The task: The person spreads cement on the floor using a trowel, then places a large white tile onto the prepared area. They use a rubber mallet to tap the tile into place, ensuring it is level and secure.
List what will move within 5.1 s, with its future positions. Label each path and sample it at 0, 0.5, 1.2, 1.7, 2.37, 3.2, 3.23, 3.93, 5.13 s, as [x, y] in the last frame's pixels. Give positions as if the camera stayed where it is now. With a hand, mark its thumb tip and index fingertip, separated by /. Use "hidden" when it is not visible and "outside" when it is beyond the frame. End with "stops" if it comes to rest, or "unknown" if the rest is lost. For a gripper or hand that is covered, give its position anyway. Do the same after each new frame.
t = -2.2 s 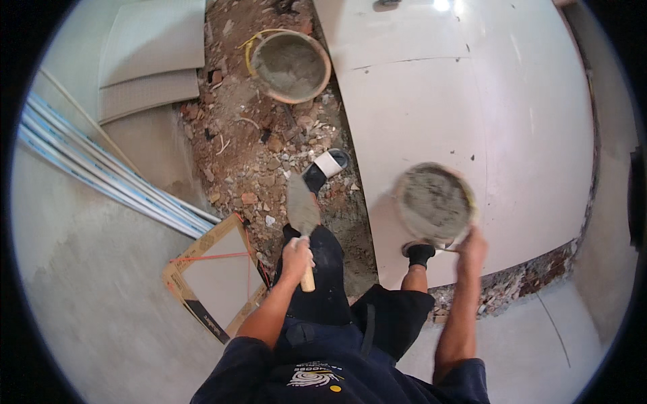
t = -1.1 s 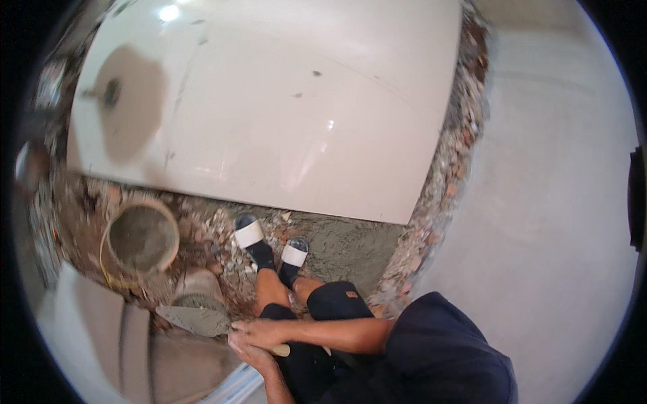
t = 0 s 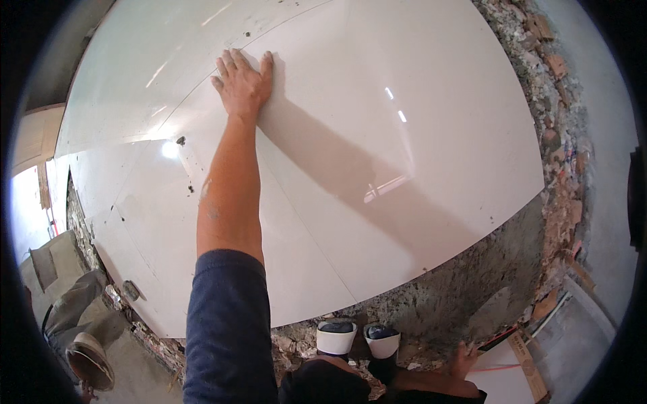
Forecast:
metal trowel with wooden handle: [483, 325] [495, 315] [500, 334] [515, 383] outside outside outside outside outside
orange cement bucket with yellow handle: [309, 393] [309, 393] [309, 393] [309, 393] [309, 393] [309, 393] [309, 393] [309, 393] [332, 393]
left hand: [268, 56]/[231, 50] [253, 78]/[217, 69] [323, 285]/[306, 261] outside outside unknown
right hand: [463, 342]/[471, 344] [473, 331]/[482, 333] [492, 365]/[505, 351] [506, 403]/[515, 396] outside outside outside outside outside

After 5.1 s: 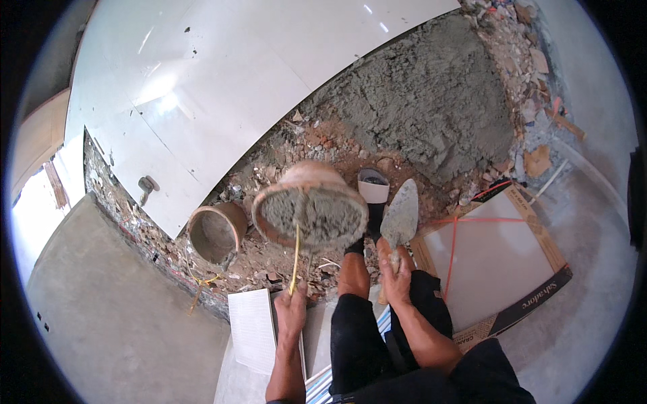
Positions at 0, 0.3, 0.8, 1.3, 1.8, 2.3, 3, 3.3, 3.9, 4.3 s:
metal trowel with wooden handle: [396, 232] [400, 230] [400, 215] [368, 216] [358, 205] [404, 203] [371, 115] [192, 89] [195, 111] [197, 123]
orange cement bucket with yellow handle: [310, 209] [320, 164] [299, 163] [201, 115] [190, 106] stops
left hand: [302, 283]/[301, 299] [307, 229]/[310, 245] [242, 199]/[239, 219] [145, 155]/[144, 179] [119, 123]/[120, 138] [210, 228]/[206, 220] [184, 163]/[188, 146] [169, 156]/[170, 137] stops
right hand: [385, 261]/[392, 251] [383, 255]/[394, 246] [376, 229]/[389, 228] [345, 234]/[364, 230] [336, 232]/[358, 224] [396, 226]/[411, 225] [378, 157]/[387, 139] [221, 99]/[223, 82] [205, 125]/[212, 111] [202, 133]/[211, 123]

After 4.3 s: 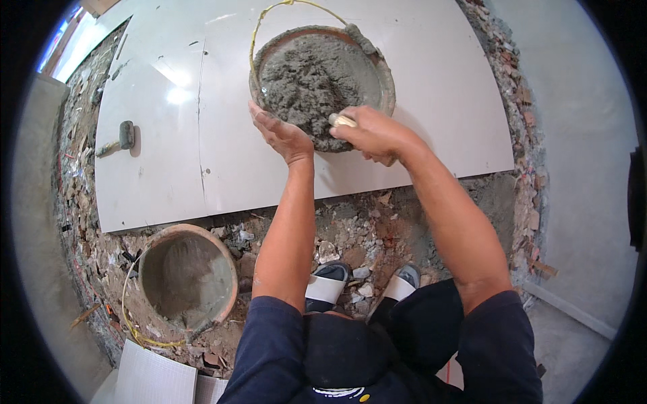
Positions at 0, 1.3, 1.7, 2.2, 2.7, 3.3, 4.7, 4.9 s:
metal trowel with wooden handle: [336, 118] [443, 236] [448, 258] [396, 112] [406, 89] [459, 264] [424, 319] [429, 294]
orange cement bucket with yellow handle: [321, 89] [321, 89] [321, 89] [321, 89] [312, 109] [398, 253] [447, 304] [449, 303]
left hand: [256, 116]/[251, 101] [276, 148]/[259, 143] [274, 163]/[264, 153] [206, 67]/[219, 72] [245, 46]/[229, 65] [370, 215]/[357, 215] [464, 295]/[454, 299] [461, 299]/[450, 303]
right hand: [338, 133]/[347, 134] [457, 256]/[460, 260] [454, 283]/[461, 285] [400, 170]/[398, 167] [389, 129]/[391, 125] [453, 266]/[455, 265] [425, 343]/[419, 342] [425, 310]/[421, 312]

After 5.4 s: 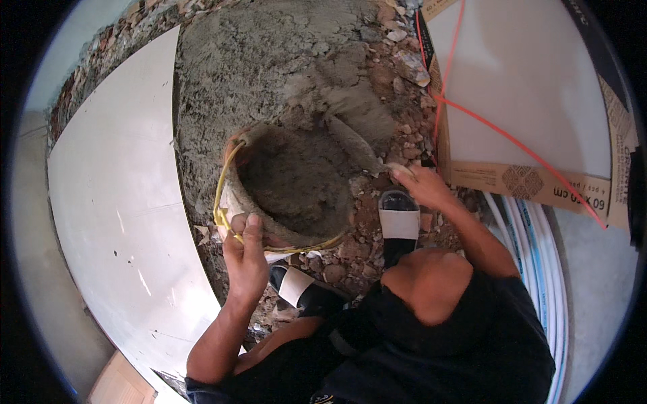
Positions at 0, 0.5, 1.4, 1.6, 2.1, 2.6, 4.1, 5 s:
metal trowel with wooden handle: [369, 158] [314, 195] [338, 210] [316, 186] [343, 172] [405, 145] [330, 199] [364, 35]
orange cement bucket with yellow handle: [288, 189] [285, 190] [272, 202] [280, 190] [282, 202] [246, 231] [143, 302] [143, 302]
left hand: [252, 215]/[263, 229] [257, 211]/[270, 223] [224, 238]/[239, 248] [258, 220]/[272, 232] [235, 243]/[251, 250] [173, 277]/[190, 280] [204, 301]/[210, 297] [262, 327]/[262, 333]
right hand: [396, 174]/[407, 180] [328, 199]/[348, 182] [383, 196]/[402, 178] [333, 188]/[351, 168] [368, 176]/[389, 172] [426, 171]/[428, 170] [368, 214]/[379, 193] [383, 45]/[397, 40]

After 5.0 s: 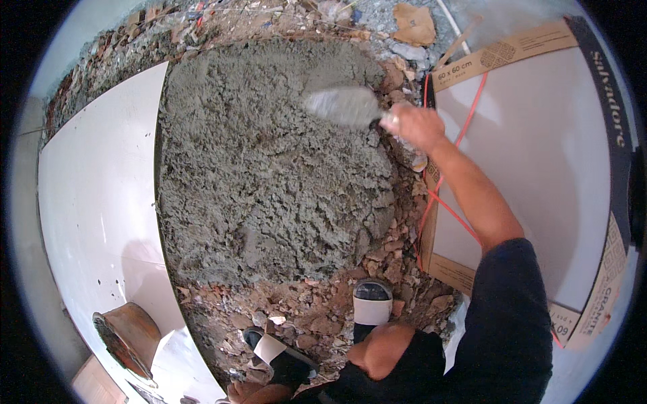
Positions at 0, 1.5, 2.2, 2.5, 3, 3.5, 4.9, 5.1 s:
metal trowel with wooden handle: [364, 111] [400, 185] [348, 247] [380, 240] [355, 253] [297, 239] [216, 286] [194, 235]
left hand: [237, 372]/[237, 377] [218, 353]/[223, 355] [202, 338]/[207, 335] [195, 334]/[198, 333] [162, 295]/[151, 292] [166, 292]/[151, 290] stops
right hand: [383, 128]/[400, 120] [406, 188]/[411, 192] [374, 266]/[377, 260] [394, 268]/[400, 258] [375, 282]/[384, 268] [324, 271]/[329, 255] [222, 303]/[241, 290] [209, 256]/[222, 244]

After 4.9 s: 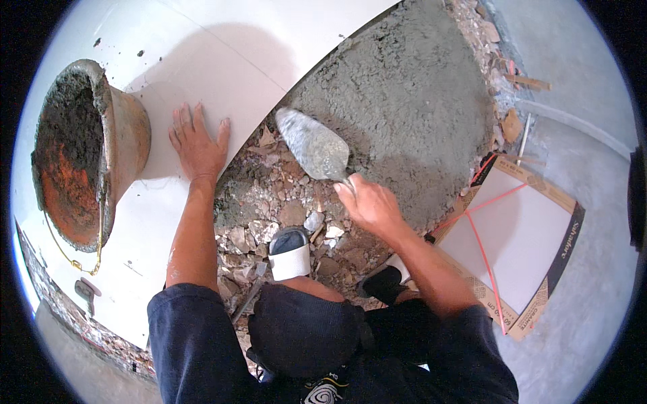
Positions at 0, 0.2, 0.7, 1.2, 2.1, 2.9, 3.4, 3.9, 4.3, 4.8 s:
metal trowel with wooden handle: [327, 160] [371, 103] [380, 94] [391, 78] [418, 242] [416, 80] [423, 52] [419, 60] [409, 78] [441, 34]
left hand: [224, 122]/[197, 103] [223, 120]/[196, 100] [221, 122]/[195, 104] [217, 124]/[193, 104] [208, 117]/[185, 98] [229, 78]/[204, 59] [227, 85]/[204, 63] unknown
right hand: [337, 182]/[350, 181] [379, 134]/[394, 136] [405, 107]/[416, 109] [419, 88]/[427, 90] [403, 254]/[404, 256] [397, 92]/[409, 94] [432, 68]/[441, 78] [425, 63]/[428, 82] [420, 92]/[430, 99] [439, 34]/[439, 45]

